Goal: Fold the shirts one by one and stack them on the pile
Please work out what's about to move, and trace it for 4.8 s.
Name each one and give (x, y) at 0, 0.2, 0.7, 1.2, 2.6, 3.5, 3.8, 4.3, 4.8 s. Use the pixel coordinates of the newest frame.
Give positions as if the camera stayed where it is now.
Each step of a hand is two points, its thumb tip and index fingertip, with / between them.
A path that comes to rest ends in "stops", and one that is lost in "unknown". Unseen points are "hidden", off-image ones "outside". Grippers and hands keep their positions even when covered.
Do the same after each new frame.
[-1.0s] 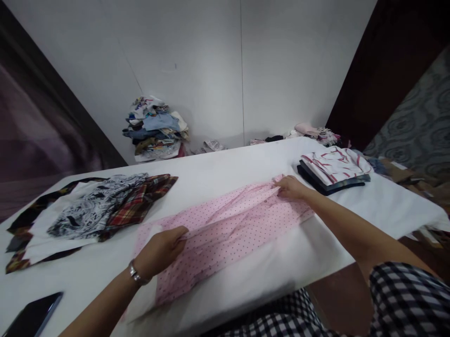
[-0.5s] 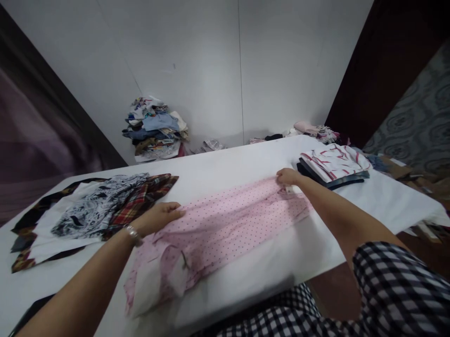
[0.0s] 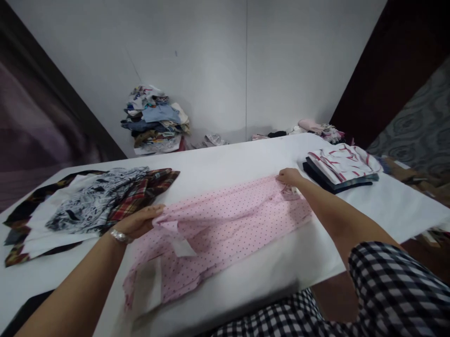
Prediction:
pink polka-dot shirt with white collar: (224, 229) (226, 231) (238, 225) (239, 225) (223, 226) (226, 225) (227, 224) (226, 228) (230, 226)
left hand: (164, 214)/(164, 215) (157, 222)/(159, 221) (167, 218)/(163, 223) (170, 230)/(166, 217) (175, 231)/(168, 219) (169, 235)/(164, 224) (170, 235)/(162, 223) (172, 235)/(163, 224) (174, 234)/(165, 223)
right hand: (278, 178)/(281, 180) (277, 180)/(280, 182) (279, 180)/(282, 182) (282, 178)/(281, 178) (257, 209)/(257, 196) (279, 188)/(280, 182) (273, 188)/(273, 181) (283, 176)/(280, 173) (282, 178)/(279, 174)

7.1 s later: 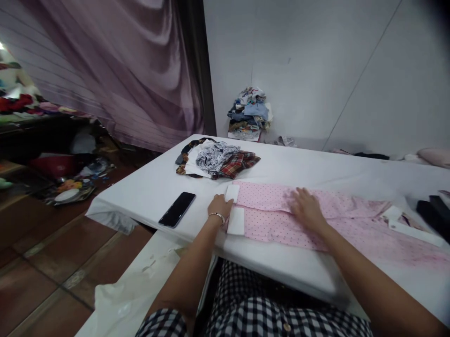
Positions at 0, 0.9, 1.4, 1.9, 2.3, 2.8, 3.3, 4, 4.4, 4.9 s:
pink polka-dot shirt with white collar: (316, 217) (323, 219) (341, 221) (339, 220) (340, 221) (341, 223) (337, 221) (331, 218) (361, 222) (360, 221)
left hand: (231, 200)/(225, 198) (240, 195)/(237, 196) (293, 187)/(290, 189) (283, 220)/(281, 211) (264, 240)/(272, 228) (263, 227)/(265, 228) (258, 231)/(258, 233) (275, 207)/(268, 202) (339, 209)/(329, 197) (335, 235)/(340, 232)
right hand: (290, 205)/(289, 196) (254, 217)/(255, 205) (306, 200)/(285, 198) (300, 218)/(300, 202) (294, 221)/(298, 205) (296, 220)/(300, 202) (303, 223)/(298, 207) (283, 204)/(285, 195) (343, 201)/(317, 199) (338, 214)/(334, 202)

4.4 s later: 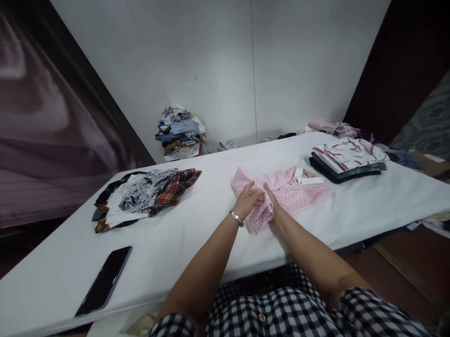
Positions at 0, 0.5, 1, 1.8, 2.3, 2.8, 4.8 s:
pink polka-dot shirt with white collar: (278, 195) (279, 193) (279, 193) (280, 193) (281, 194) (264, 200) (263, 203)
left hand: (259, 193)/(254, 185) (268, 213)/(271, 209) (276, 212)/(275, 210) (276, 221)/(276, 225) (248, 192)/(242, 192) (227, 203)/(224, 202) unknown
right hand: (263, 184)/(249, 191) (266, 195)/(264, 186) (285, 204)/(282, 198) (289, 214)/(287, 217) (267, 199)/(265, 190) (244, 198)/(242, 187) (244, 207)/(245, 194)

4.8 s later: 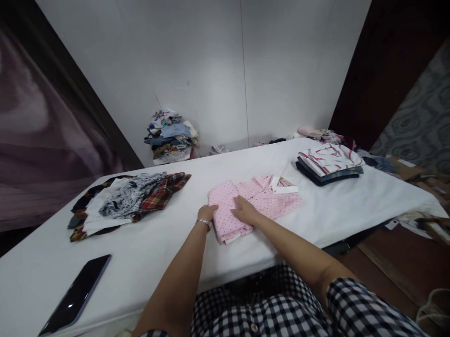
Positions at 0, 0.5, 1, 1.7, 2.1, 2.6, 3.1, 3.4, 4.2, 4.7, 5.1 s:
right hand: (232, 210)/(234, 197) (240, 203)/(239, 189) (256, 202)/(251, 192) (258, 199)/(252, 189) (258, 199)/(252, 194) (251, 195)/(249, 188) (252, 189)/(255, 183) (247, 196)/(249, 187) (274, 214)/(274, 202) (263, 187)/(260, 186) (266, 188)/(263, 188)

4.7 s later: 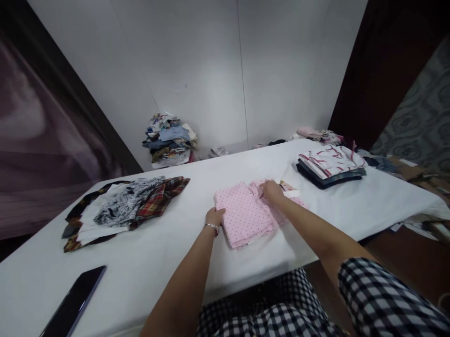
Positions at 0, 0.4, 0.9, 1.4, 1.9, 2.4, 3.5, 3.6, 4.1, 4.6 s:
pink polka-dot shirt with white collar: (255, 211) (254, 211) (256, 209) (252, 211) (243, 215) (243, 214) (241, 221) (241, 220) (239, 221) (228, 193)
right hand: (264, 191)/(260, 191) (267, 192)/(264, 192) (252, 194)/(252, 188) (255, 215)/(256, 201) (254, 231)/(254, 217) (257, 229)/(266, 218) (263, 230)/(267, 224) (261, 227)/(260, 227) (251, 226)/(249, 221) (250, 187)/(253, 182)

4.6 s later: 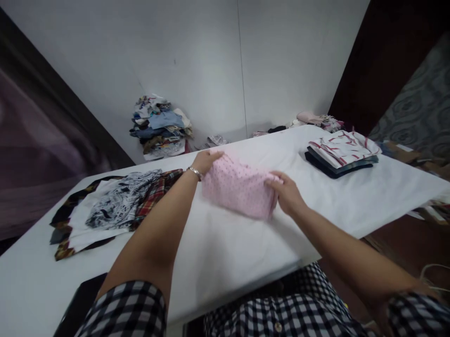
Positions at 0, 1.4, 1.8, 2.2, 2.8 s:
pink polka-dot shirt with white collar: (240, 187) (245, 223) stops
right hand: (267, 181)/(268, 175) (273, 215)/(272, 203) (266, 202)/(262, 195) (265, 204)/(263, 196) (259, 208)/(257, 191)

